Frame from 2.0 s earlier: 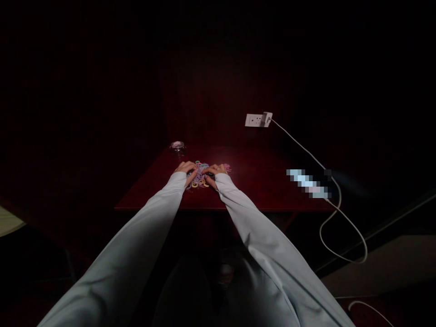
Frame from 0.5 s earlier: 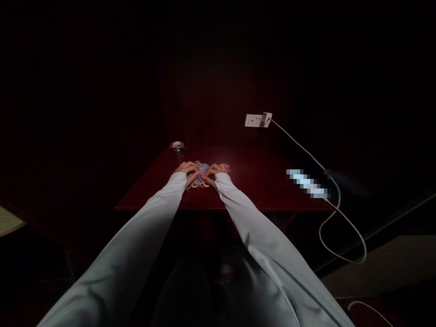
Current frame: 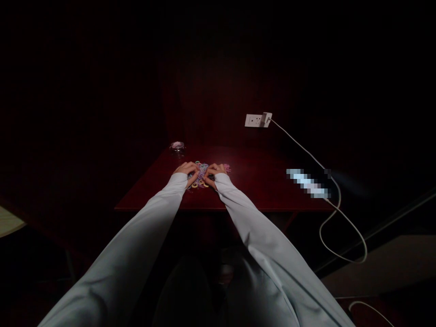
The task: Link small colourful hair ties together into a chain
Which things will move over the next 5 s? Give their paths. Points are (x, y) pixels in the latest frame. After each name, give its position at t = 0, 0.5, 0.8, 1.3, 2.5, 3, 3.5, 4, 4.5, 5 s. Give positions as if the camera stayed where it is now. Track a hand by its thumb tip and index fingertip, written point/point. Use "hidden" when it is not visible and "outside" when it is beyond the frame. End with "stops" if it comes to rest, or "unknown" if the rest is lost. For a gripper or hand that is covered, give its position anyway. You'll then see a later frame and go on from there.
right hand: (201, 177)/(203, 179) (203, 177)/(204, 179) (205, 177)/(205, 179) (208, 175)/(208, 177) (215, 173)/(214, 174) (208, 175)/(208, 177) (204, 175)/(205, 178) (205, 176)/(205, 177) stops

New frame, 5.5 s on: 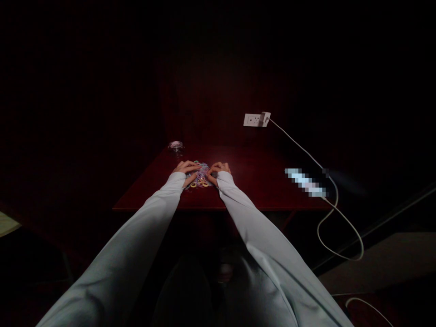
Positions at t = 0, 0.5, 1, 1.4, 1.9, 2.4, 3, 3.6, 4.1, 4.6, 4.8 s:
right hand: (206, 175)/(206, 176) (206, 175)/(206, 176) (207, 174)/(207, 175) (208, 173)/(208, 175) (206, 174)/(207, 176) (208, 173)/(208, 175) (208, 172)/(209, 175) (208, 173)/(208, 176) (203, 176)/(205, 178) (205, 174)/(206, 175) (220, 168)/(220, 170)

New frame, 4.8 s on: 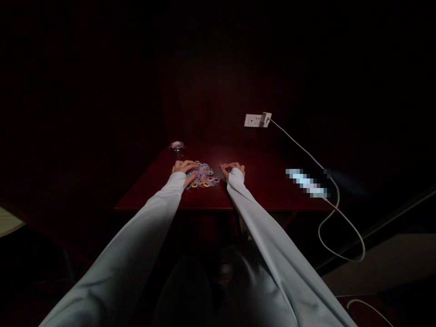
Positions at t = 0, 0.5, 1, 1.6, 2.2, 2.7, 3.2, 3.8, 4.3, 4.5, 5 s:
bunch of small colourful hair ties: (203, 175) (202, 175) (203, 175) (202, 175) (198, 175) (196, 175) stops
left hand: (195, 172)/(199, 167) (192, 171)/(195, 167) (197, 175)/(198, 168) (194, 174)/(197, 171) (182, 168)/(185, 166) (179, 169)/(183, 164) (180, 169)/(183, 165) (180, 171)/(184, 166) (183, 171)/(188, 168) (184, 172)/(189, 168) (184, 173)/(192, 168)
right hand: (221, 168)/(221, 171) (227, 168)/(229, 170) (214, 174)/(214, 174) (212, 172)/(210, 171) (211, 172)/(210, 174) (213, 173)/(210, 173) (205, 178)/(206, 173) (204, 180)/(203, 175) (208, 172)/(206, 172) (204, 174)/(203, 173) (197, 174)/(196, 172)

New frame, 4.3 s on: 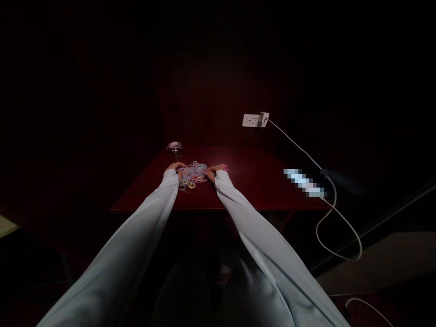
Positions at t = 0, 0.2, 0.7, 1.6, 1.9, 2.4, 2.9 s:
left hand: (180, 172)/(185, 168) (181, 172)/(187, 168) (182, 174)/(189, 169) (189, 167)/(193, 166) (195, 169)/(196, 171) stops
right hand: (206, 172)/(204, 172) (201, 175)/(201, 173) (195, 175)/(194, 172) (199, 171)/(197, 173) (200, 168)/(198, 171) (201, 167)/(199, 170) (199, 168)/(198, 174)

